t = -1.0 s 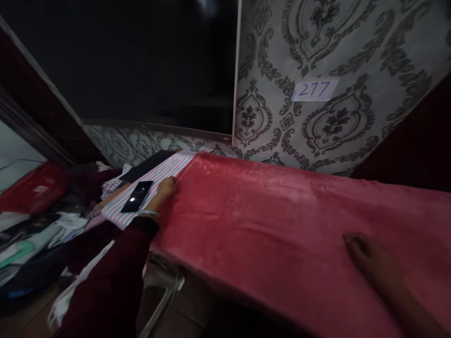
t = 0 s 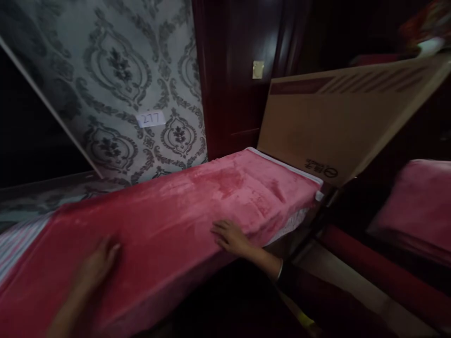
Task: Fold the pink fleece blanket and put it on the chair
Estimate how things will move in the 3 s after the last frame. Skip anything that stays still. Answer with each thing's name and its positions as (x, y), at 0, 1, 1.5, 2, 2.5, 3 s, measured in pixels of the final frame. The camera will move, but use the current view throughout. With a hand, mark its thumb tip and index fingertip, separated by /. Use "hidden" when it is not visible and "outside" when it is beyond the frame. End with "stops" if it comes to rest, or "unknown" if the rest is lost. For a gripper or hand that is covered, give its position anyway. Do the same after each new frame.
pink fleece blanket: (169, 225) (191, 208) (195, 208) (194, 207) (189, 209) (189, 209)
left hand: (112, 243)/(111, 240) (178, 223)/(175, 214) (178, 226)/(177, 218) (181, 225)/(180, 224) (182, 223)/(180, 215) (183, 222)/(181, 214)
right hand: (215, 241)/(207, 233) (304, 180)/(306, 181) (318, 178)/(317, 180) (313, 178)/(314, 178) (284, 182)/(284, 177) (292, 181)/(293, 176)

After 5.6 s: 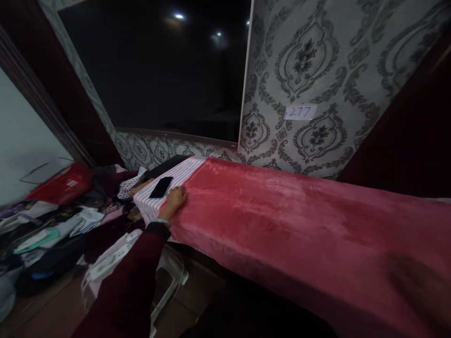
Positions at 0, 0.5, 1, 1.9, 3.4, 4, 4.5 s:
pink fleece blanket: (324, 235) (307, 226) (308, 226) (311, 230) (300, 223) (297, 225) (300, 228)
left hand: (185, 194)/(184, 188) (187, 186)/(184, 184) (191, 185)/(190, 184) (185, 174)/(185, 172) (183, 165)/(183, 165) (180, 179)/(178, 180) (178, 181)/(179, 179)

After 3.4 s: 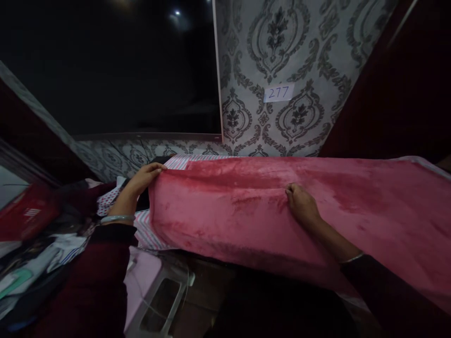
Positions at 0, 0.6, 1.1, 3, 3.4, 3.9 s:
pink fleece blanket: (296, 207) (293, 210) (296, 213) (362, 193) (301, 189) (273, 183)
left hand: (165, 170)/(165, 170) (164, 187)/(163, 187) (162, 188)/(164, 186) (135, 92)/(133, 84) (173, 142)/(174, 139) (182, 148)/(182, 146)
right hand: (287, 191)/(286, 194) (287, 194)/(286, 197) (279, 204)/(280, 202) unknown

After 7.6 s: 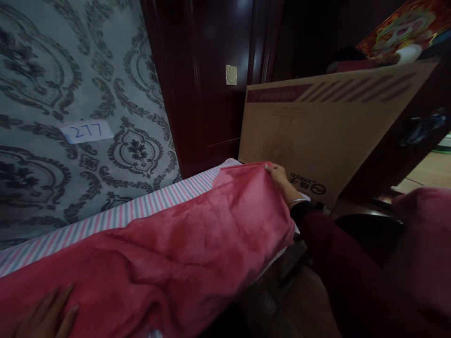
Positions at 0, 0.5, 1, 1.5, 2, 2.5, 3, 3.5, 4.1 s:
pink fleece blanket: (148, 268) (135, 277) (110, 317) outside outside outside outside outside outside
right hand: (262, 163)/(265, 168) (276, 89)/(281, 95) (229, 140)/(234, 141) (202, 200)/(203, 204) (254, 242)/(249, 237) (240, 267)/(234, 255) (210, 250)/(216, 252) (210, 252)/(216, 253) (250, 240)/(253, 237)

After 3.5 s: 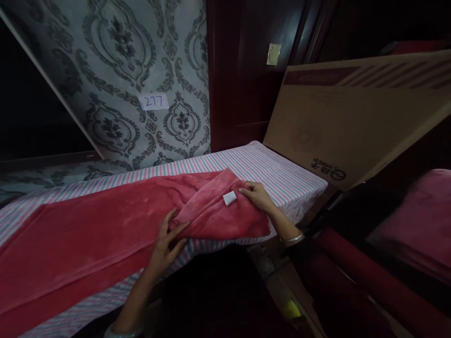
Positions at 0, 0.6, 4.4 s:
pink fleece blanket: (141, 221) (144, 215) (163, 204)
left hand: (182, 235)/(188, 224) (175, 221)/(178, 222) (227, 226)/(224, 219)
right hand: (238, 189)/(240, 194) (269, 180)/(271, 180) unknown

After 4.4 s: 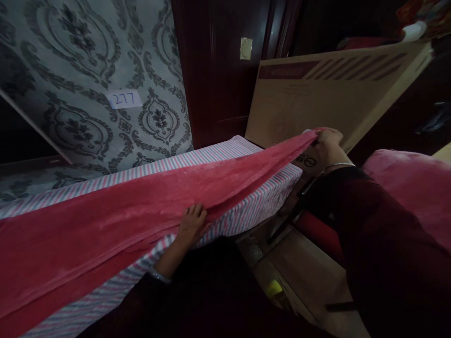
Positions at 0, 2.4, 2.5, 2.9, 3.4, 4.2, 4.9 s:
pink fleece blanket: (141, 207) (135, 194) (139, 187) (124, 151) (154, 186) (177, 184) (182, 180)
left hand: (209, 221)/(206, 214) (106, 192)/(116, 186) (93, 182)/(102, 174) unknown

